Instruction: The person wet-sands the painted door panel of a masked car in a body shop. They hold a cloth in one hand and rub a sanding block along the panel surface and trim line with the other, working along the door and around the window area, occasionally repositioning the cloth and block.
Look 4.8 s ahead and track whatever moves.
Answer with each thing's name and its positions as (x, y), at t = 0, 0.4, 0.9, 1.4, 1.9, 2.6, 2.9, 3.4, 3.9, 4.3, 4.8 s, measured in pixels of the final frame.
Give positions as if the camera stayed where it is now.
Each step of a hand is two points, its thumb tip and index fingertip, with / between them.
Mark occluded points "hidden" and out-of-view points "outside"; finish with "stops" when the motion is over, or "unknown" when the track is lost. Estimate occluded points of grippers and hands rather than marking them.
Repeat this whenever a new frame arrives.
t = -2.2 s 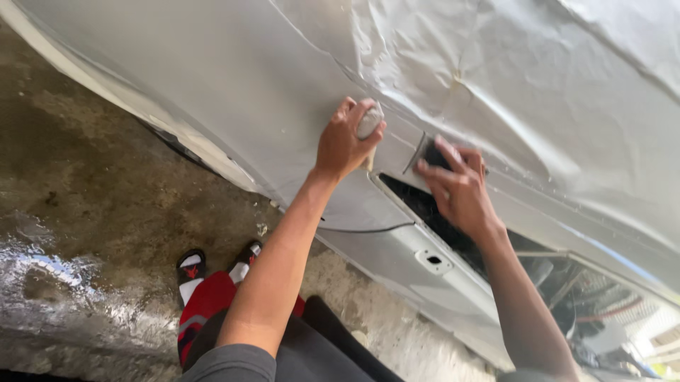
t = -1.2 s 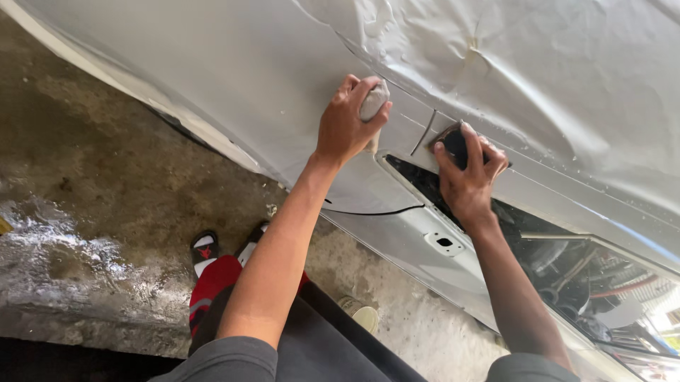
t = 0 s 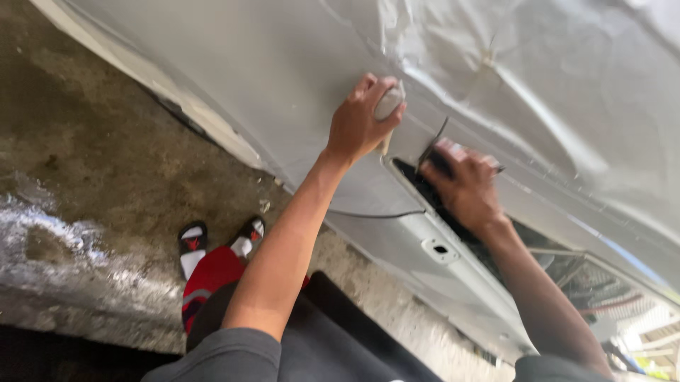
wet off-white cloth: (389, 104) (388, 105) (388, 102) (385, 103) (371, 102) (370, 102) (366, 103) (371, 105) (374, 107) (374, 111) (378, 111)
black sanding block: (452, 163) (448, 167) (445, 172) (458, 157) (455, 176) (482, 195) (448, 179) (494, 202) (496, 205) (494, 202) (459, 175)
left hand: (401, 107)/(394, 84) (402, 107)/(395, 85) (401, 106)/(393, 84) (398, 103)/(391, 82) (383, 103)/(381, 81) (383, 103)/(379, 83) (381, 106)/(379, 85) (383, 108)/(379, 86) (384, 110)/(381, 89) (386, 112)/(383, 91) (389, 113)/(384, 91)
right hand: (434, 183)/(419, 172) (433, 177)/(425, 160) (435, 176)/(427, 157) (434, 175)/(425, 159) (437, 194)/(429, 178) (452, 201)/(436, 182) (433, 195)/(416, 173) (471, 213)/(450, 192) (470, 214)/(453, 198) (462, 210)/(442, 194) (442, 196)/(429, 181)

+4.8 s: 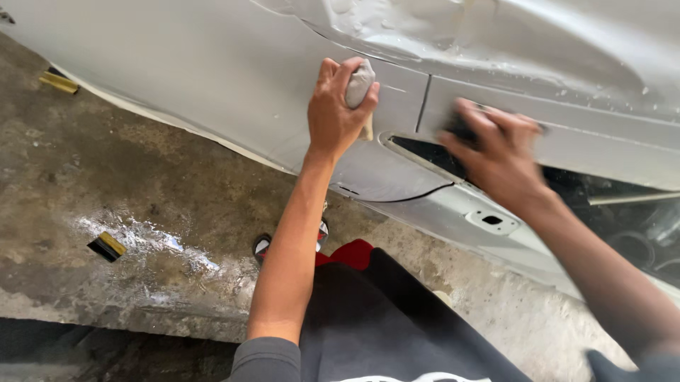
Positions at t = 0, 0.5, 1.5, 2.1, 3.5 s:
wet off-white cloth: (360, 87) (358, 88) (307, 97) outside (587, 116)
black sanding block: (484, 127) (530, 149) outside (550, 185) (504, 203)
left hand: (373, 86)/(360, 64) (372, 86)/(360, 64) (328, 85)/(318, 54) outside (573, 133)/(597, 120)
right hand: (471, 156)/(447, 144) (497, 168)/(482, 158) (651, 164)/(668, 149) (519, 171)/(550, 166) (483, 187)/(519, 187)

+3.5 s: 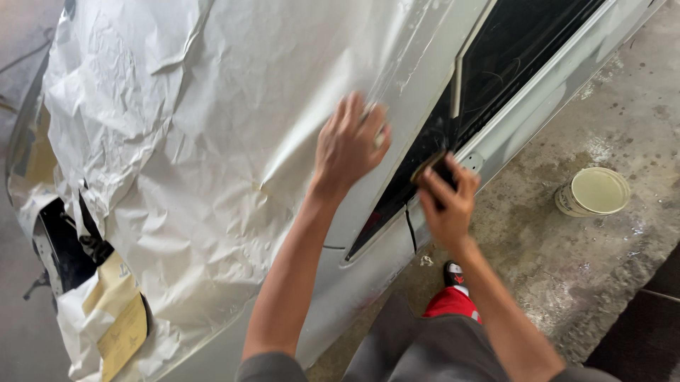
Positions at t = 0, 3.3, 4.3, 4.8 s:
wet off-white cloth: (372, 122) (282, 262) (280, 265) (278, 271)
black sanding block: (438, 178) (364, 186) (447, 48) (457, 12)
left hand: (383, 132)/(377, 115) (303, 257)/(281, 249) (298, 262)/(278, 254) (293, 265)/(273, 259)
right hand: (418, 188)/(424, 167) (361, 195)/(363, 174) (421, 92)/(416, 65) unknown

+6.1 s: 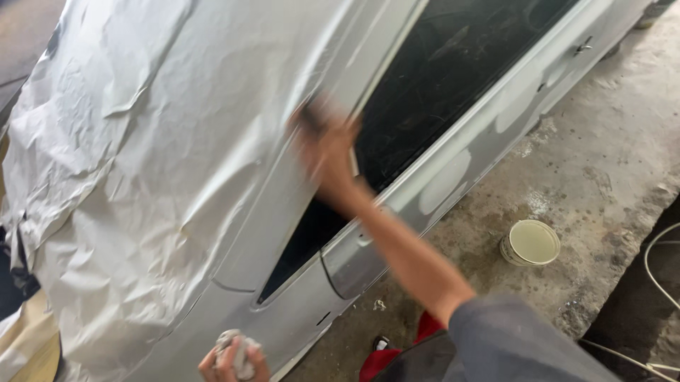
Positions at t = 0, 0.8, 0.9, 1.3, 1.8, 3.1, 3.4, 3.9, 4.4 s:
wet off-white cloth: (236, 355) (532, 242) (533, 241) (543, 223) (560, 194) (209, 239) (209, 237) (199, 261) (183, 296)
black sanding block: (316, 119) (553, 252) (549, 246) (542, 245) (583, 202) (332, 44) (272, 139) (303, 81) (318, 51)
left hand: (248, 343)/(234, 342) (545, 242)/(536, 235) (545, 236)/(536, 231) (531, 242)/(522, 249) (564, 182)/(552, 176) (212, 231)/(190, 229) (208, 233)/(190, 231) (193, 260)/(179, 259) (172, 295)/(159, 293)
right hand: (302, 150)/(293, 126) (551, 238)/(552, 239) (551, 232)/(551, 232) (549, 230)/(533, 226) (587, 184)/(568, 183) (343, 80)/(326, 86) (291, 161)/(270, 167) (324, 115)/(302, 120) (330, 79)/(301, 81)

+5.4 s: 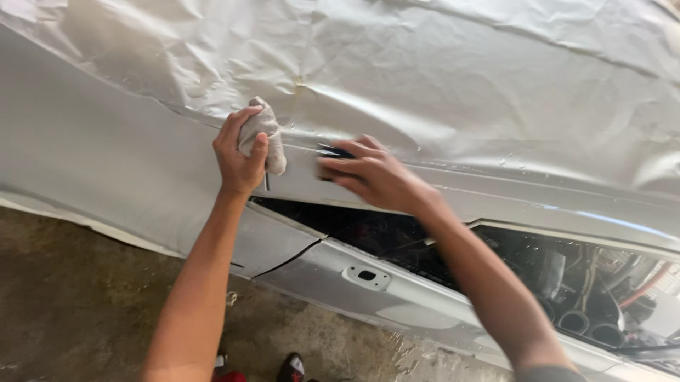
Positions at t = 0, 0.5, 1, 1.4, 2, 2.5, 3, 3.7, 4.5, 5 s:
wet off-white cloth: (263, 135) (266, 132) (258, 133) (240, 131) (226, 129) (232, 132) (238, 133) (335, 142) (345, 144) (548, 182)
black sanding block: (345, 159) (351, 157) (474, 182) (339, 161) (279, 147) (317, 155) (525, 192) (638, 207) (582, 205) outside
left hand: (268, 132)/(260, 111) (268, 131)/(259, 108) (252, 132)/(246, 107) (225, 133)/(221, 106) (203, 130)/(204, 103) (209, 132)/(209, 104) (221, 132)/(220, 107) (328, 144)/(326, 118) (341, 146)/(344, 123) (562, 185)/(560, 172)
right hand: (349, 185)/(333, 166) (350, 184)/(334, 165) (460, 200)/(442, 177) (342, 183)/(325, 166) (275, 172)/(262, 159) (309, 178)/(294, 163) (500, 214)/(482, 190) (612, 226)/(600, 199) (559, 235)/(556, 216) (647, 228)/(660, 206)

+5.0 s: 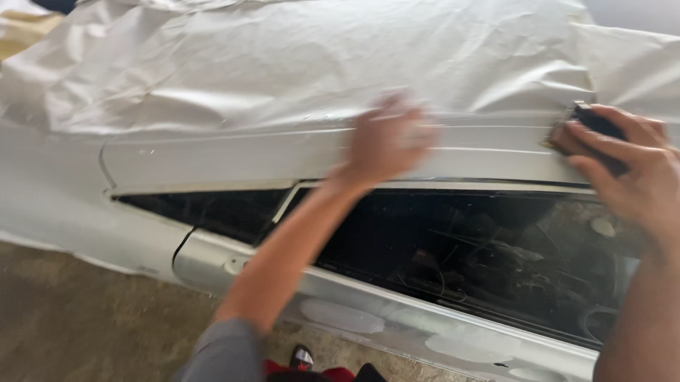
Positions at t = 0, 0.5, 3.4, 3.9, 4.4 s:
wet off-white cloth: (409, 129) (258, 137) hidden hidden hidden
black sanding block: (595, 138) hidden (407, 147) (381, 146) (528, 160)
left hand: (425, 130)/(421, 115) (274, 134)/(268, 122) unknown

